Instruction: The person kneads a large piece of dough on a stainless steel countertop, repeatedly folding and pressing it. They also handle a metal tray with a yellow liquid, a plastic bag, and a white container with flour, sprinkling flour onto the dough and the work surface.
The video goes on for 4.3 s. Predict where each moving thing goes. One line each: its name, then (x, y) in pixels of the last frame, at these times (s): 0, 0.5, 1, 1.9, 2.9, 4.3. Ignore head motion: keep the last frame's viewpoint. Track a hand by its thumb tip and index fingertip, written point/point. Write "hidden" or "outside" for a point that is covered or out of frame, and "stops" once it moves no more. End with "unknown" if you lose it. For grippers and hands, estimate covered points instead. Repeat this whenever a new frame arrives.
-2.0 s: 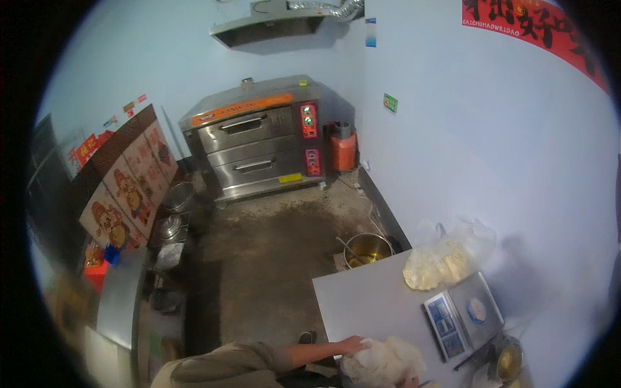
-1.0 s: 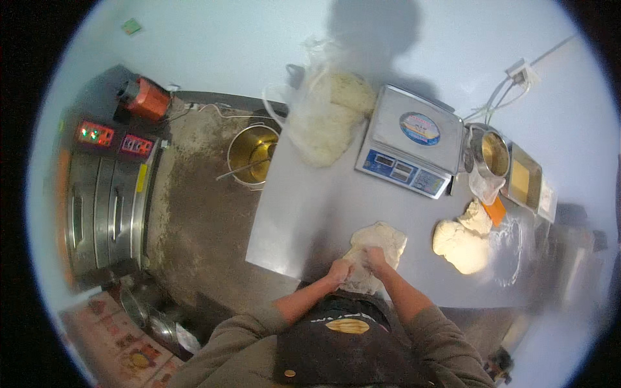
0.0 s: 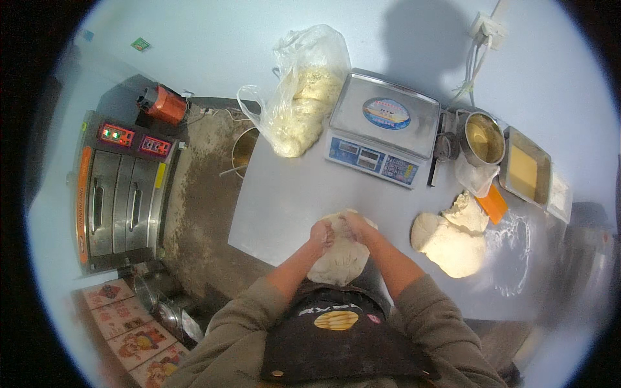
left hand: (329, 224)/(325, 230) (336, 218)/(339, 222) (349, 212)/(348, 219) (352, 236)/(353, 241) (347, 257)/(347, 261) (341, 264)/(344, 267)
right hand: (338, 220)/(338, 224) (343, 218)/(343, 220) (357, 220)/(352, 222) (353, 229)/(347, 238) (344, 252)/(343, 250) (342, 258)/(342, 262)

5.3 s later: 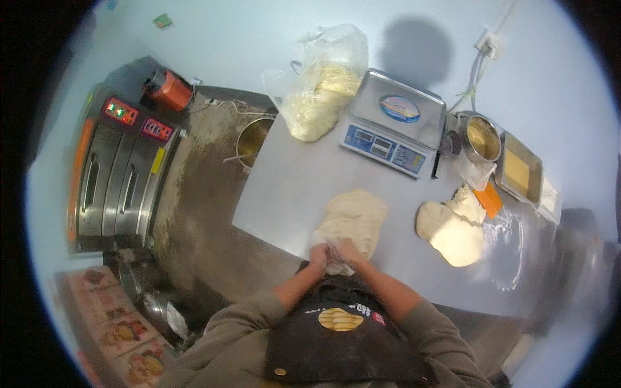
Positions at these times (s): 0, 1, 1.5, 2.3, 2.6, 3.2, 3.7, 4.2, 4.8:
left hand: (329, 246)/(334, 249) (314, 234)/(319, 235) (315, 232)/(317, 235) (328, 217)/(332, 221) (326, 211)/(328, 215) (338, 200)/(342, 205) (358, 200)/(361, 206) (354, 210)/(354, 216) (358, 213)/(356, 218)
right hand: (331, 242)/(327, 240) (312, 222)/(313, 232) (312, 219)/(310, 226) (323, 204)/(324, 211) (335, 198)/(332, 199) (344, 189)/(342, 198) (355, 193)/(355, 202) (368, 192)/(366, 203) (370, 204)/(369, 212)

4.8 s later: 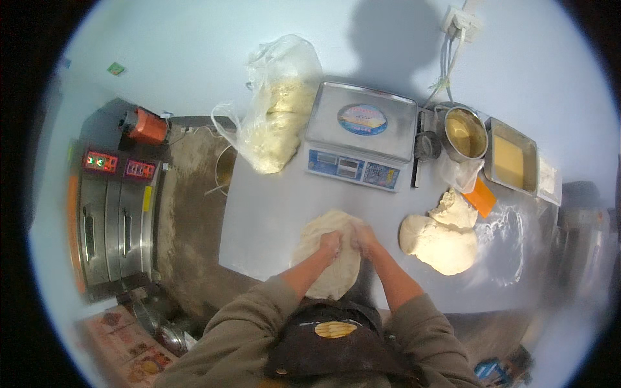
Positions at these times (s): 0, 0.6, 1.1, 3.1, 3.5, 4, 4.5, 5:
flattened piece of dough: (327, 253) (326, 251) (328, 253) (479, 306) (503, 259) (490, 253) (476, 243) (488, 250)
left hand: (339, 233)/(337, 240) (336, 238)/(335, 247) (317, 265)/(314, 270) (469, 278)/(467, 282) (481, 244)/(472, 245) (478, 252)/(468, 250) (470, 267)/(465, 268) (470, 257)/(462, 254)
right hand: (350, 222)/(351, 231) (343, 232)/(338, 243) (355, 225)/(363, 215) (504, 307)/(499, 301) (517, 288)/(513, 286) (503, 264)/(505, 265) (486, 223)/(492, 205) (504, 265)/(507, 261)

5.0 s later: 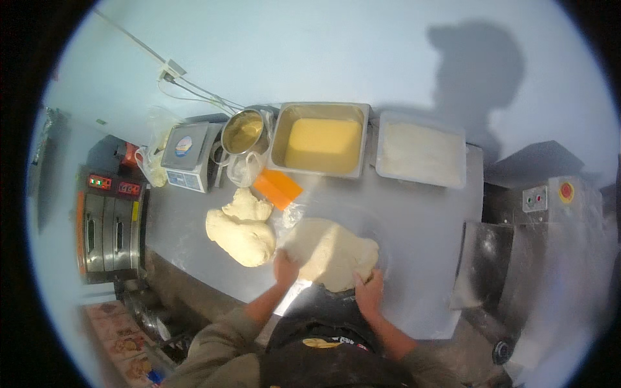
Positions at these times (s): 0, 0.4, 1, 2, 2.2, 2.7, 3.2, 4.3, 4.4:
flattened piece of dough: (329, 253) (381, 271) (366, 277) (369, 276) (369, 273) (371, 274) (374, 277) (370, 272) (371, 272)
left hand: (301, 258)/(292, 253) (359, 256)/(351, 241) (329, 271)/(318, 267) (340, 239)/(336, 242) (339, 239)/(336, 242) (335, 254)/(331, 252) (341, 266)/(327, 257) (343, 255)/(324, 254) (343, 257)/(324, 255)
right hand: (355, 276)/(369, 271) (393, 296)/(398, 298) (344, 244)/(353, 225) (360, 241)/(368, 220) (378, 246)/(389, 226) (375, 239)/(387, 219) (353, 257)/(363, 237) (418, 262)/(422, 249) (438, 253)/(442, 242)

